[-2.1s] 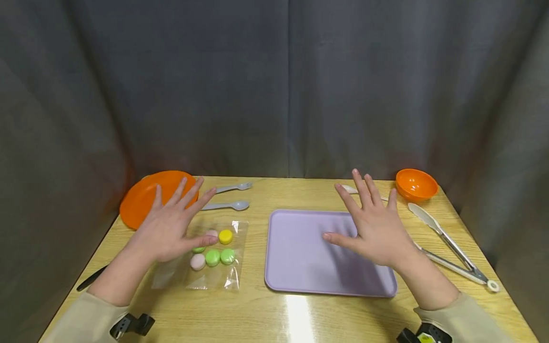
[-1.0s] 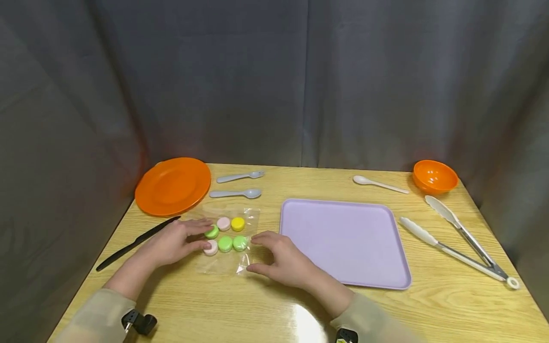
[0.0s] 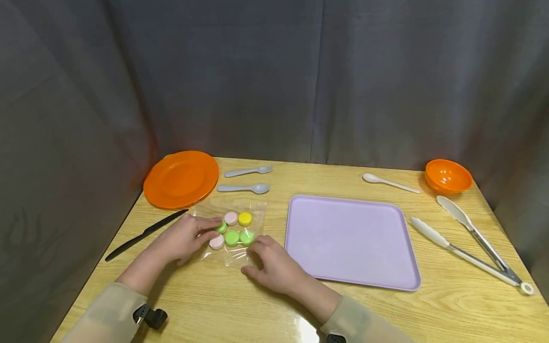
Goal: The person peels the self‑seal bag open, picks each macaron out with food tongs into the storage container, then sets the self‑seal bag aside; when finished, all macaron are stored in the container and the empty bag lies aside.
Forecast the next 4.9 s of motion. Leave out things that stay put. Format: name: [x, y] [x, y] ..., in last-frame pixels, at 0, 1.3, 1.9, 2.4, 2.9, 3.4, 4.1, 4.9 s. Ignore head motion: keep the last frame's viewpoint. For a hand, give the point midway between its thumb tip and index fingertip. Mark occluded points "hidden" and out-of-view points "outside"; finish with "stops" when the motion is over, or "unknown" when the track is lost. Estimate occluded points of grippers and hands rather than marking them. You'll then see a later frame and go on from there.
right hand: [247, 256] [250, 262] [254, 257] [262, 252] [249, 262] [249, 259] [257, 261] [268, 249]

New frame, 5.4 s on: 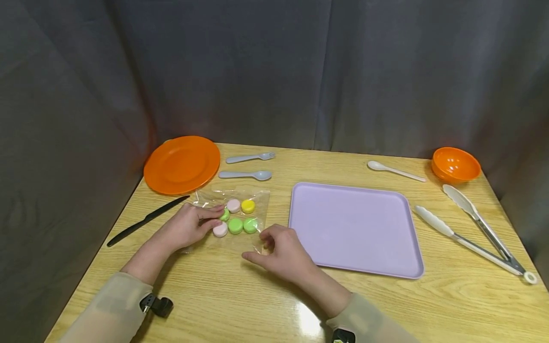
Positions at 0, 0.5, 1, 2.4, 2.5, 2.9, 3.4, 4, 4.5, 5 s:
right hand: [255, 241] [267, 236] [262, 227] [266, 209] [270, 209] [273, 209] [270, 205] [278, 197] stops

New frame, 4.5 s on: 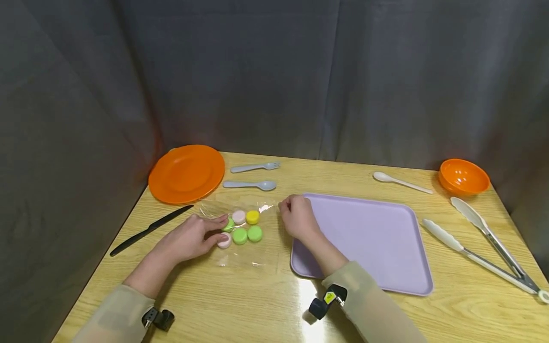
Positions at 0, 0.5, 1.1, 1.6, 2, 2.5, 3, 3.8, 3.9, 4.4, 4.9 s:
right hand: [281, 206] [284, 205] [272, 230] [273, 234] unknown

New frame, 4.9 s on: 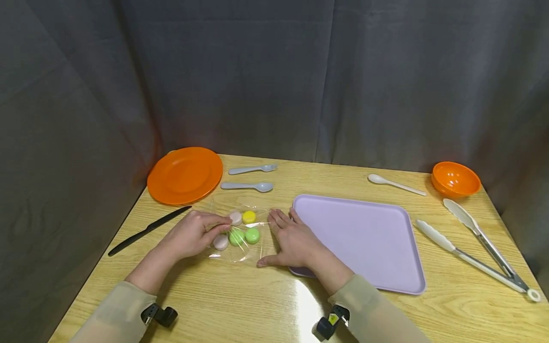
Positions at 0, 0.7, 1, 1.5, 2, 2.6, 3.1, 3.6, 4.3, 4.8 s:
white-tipped metal tongs: [479, 250] [479, 250] [479, 250] [479, 250] [479, 250] [479, 250] [483, 251] [481, 250] [465, 236] [410, 229]
right hand: [265, 234] [287, 224] [314, 219] [364, 212] [417, 220] [458, 230] [465, 241] [464, 243] [444, 235] [399, 231]

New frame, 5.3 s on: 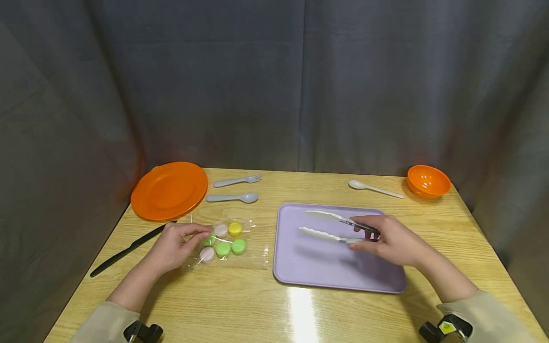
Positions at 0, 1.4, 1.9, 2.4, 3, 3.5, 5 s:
white-tipped metal tongs: [346, 232] [278, 240] [275, 241] [284, 235] [312, 227] [339, 223] [349, 224]
green macaron: [238, 246] [238, 246] [239, 245] [253, 236] [279, 227] [307, 220] [311, 221]
right hand: [346, 233] [283, 238] [279, 239] [289, 234] [315, 228] [342, 225] [351, 224]

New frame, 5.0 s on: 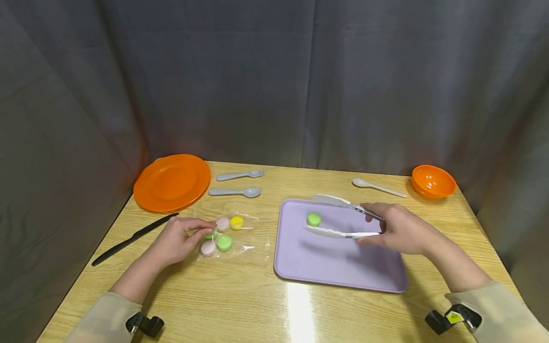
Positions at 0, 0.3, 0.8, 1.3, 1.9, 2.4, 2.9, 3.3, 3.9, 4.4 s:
white-tipped metal tongs: [354, 222] [342, 225] [315, 227] [297, 230] [277, 229] [276, 233] [291, 230] [293, 233] [288, 230] [273, 228]
right hand: [354, 222] [344, 227] [318, 225] [300, 227] [281, 228] [281, 234] [294, 229] [297, 232] [292, 231] [279, 229]

